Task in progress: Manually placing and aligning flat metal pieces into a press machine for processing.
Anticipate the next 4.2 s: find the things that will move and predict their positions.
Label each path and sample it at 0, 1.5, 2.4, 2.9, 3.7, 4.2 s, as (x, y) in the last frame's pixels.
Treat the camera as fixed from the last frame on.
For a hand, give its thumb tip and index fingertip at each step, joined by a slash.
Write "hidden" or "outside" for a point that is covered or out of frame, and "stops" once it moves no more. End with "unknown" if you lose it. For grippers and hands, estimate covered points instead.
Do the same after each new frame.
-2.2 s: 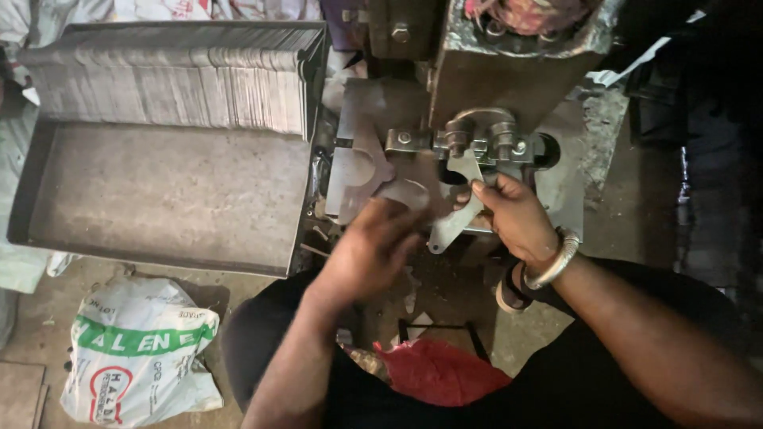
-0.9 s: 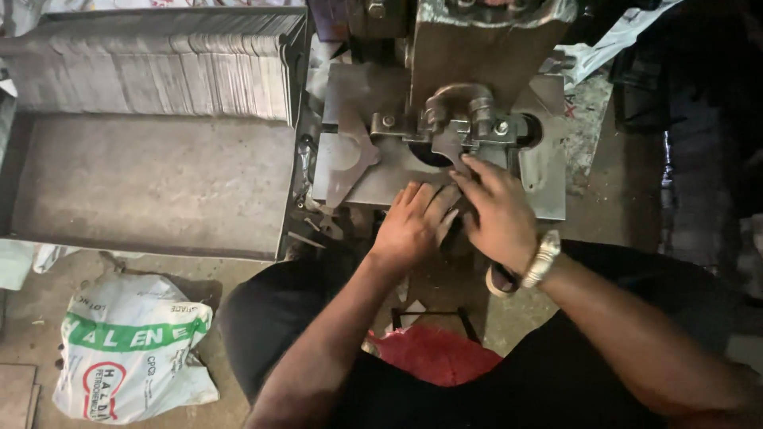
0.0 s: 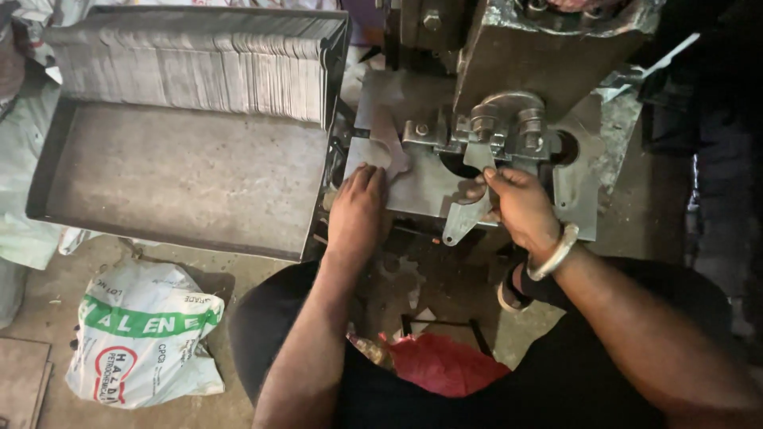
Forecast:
flat notched metal plate: (488, 191) (567, 176) (567, 176) (567, 176) (567, 176) hidden
flat notched metal plate: (396, 160) (492, 185) (481, 188) (479, 187) (594, 162) (584, 157)
flat notched metal plate: hidden (392, 161) (392, 161) (386, 160) (496, 192) (487, 184)
left hand: (380, 204)/(379, 169) (481, 223)/(486, 195) (375, 191)/(363, 169) (376, 192)/(374, 171) (486, 231)/(488, 204) (474, 222)/(476, 205)
right hand: (487, 171)/(477, 180) (537, 184)/(540, 166) (482, 170)/(473, 180) (481, 170)/(472, 178) (611, 154)/(605, 156) (595, 139)/(595, 135)

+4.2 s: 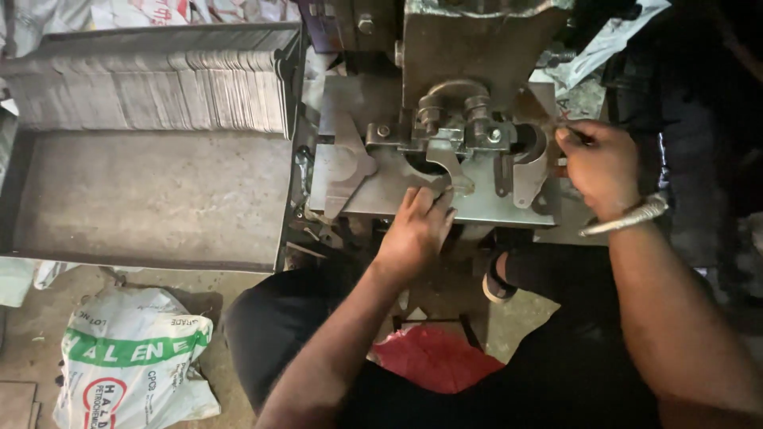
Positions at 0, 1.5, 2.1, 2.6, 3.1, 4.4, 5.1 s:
flat notched metal plate: (459, 181) (460, 183) (474, 197) (551, 141) stops
flat notched metal plate: (364, 164) (364, 164) (444, 192) (463, 180) (460, 182) (456, 184) (569, 157)
flat notched metal plate: hidden hidden (365, 165) (365, 165) (365, 165) (374, 165) (460, 182)
left hand: (449, 219)/(450, 202) (354, 199)/(349, 173) (424, 226)/(430, 200) (454, 219)/(457, 189) (453, 222)/(456, 191) (366, 195)/(367, 175) (451, 218)/(450, 195)
right hand: (559, 130)/(559, 126) (459, 166)/(448, 175) (479, 182)/(476, 186) (555, 122)/(564, 116) (495, 191)/(494, 167) (457, 166)/(448, 175) (574, 140)/(574, 138)

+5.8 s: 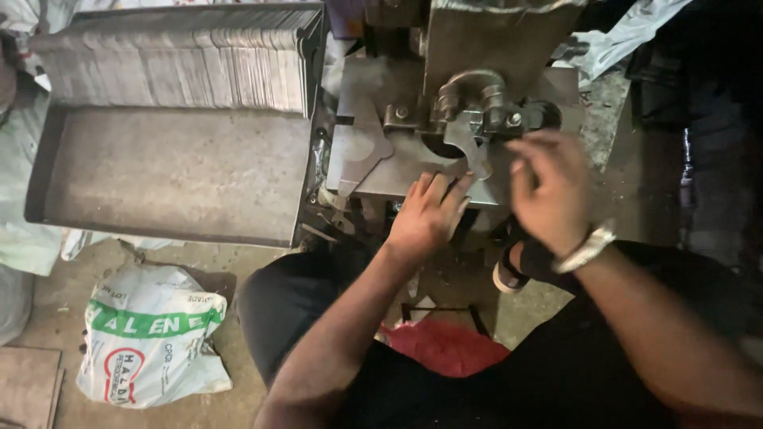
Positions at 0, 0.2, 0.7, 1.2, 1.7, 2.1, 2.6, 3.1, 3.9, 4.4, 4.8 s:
flat notched metal plate: (476, 166) (471, 170) (470, 174) (469, 169) (550, 168) (591, 129) (555, 129) stops
flat notched metal plate: (380, 147) (380, 147) (380, 147) (380, 134) (473, 167) (481, 167) (480, 169) (472, 191) (481, 169) (544, 161) (591, 141)
flat notched metal plate: hidden hidden hidden hidden (382, 153) (382, 153) (382, 153) (382, 153) (382, 153) (465, 181) (483, 162)
left hand: (465, 205)/(470, 175) (463, 210)/(463, 181) (374, 183)/(363, 155) (373, 184)/(369, 147) (458, 203)/(460, 179) (463, 210)/(472, 193) (469, 206)/(471, 183) (394, 199)/(377, 161) (385, 201)/(382, 168) (440, 216)/(449, 189) (464, 201)/(469, 180)
right hand: (519, 161)/(519, 141) (477, 203)/(468, 174) (474, 154)/(464, 169) (478, 152)/(466, 162) (548, 159)/(545, 159) (588, 111)/(595, 109) (513, 177)/(511, 154) (472, 194)/(470, 204) (482, 153)/(475, 161) (540, 159)/(536, 160) (600, 123)/(596, 122)

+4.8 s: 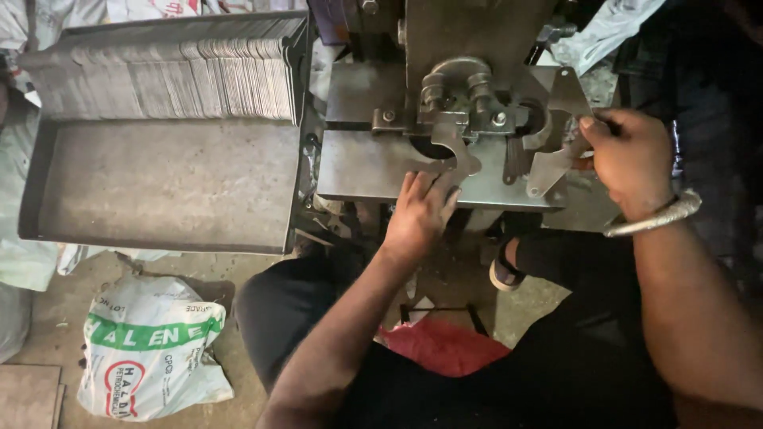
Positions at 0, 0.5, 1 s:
flat notched metal plate: (573, 136) (553, 124) (543, 121)
flat notched metal plate: (465, 163) (463, 167) (446, 173)
right hand: (580, 118)/(577, 117) (559, 100)/(565, 93) (457, 202)/(447, 164)

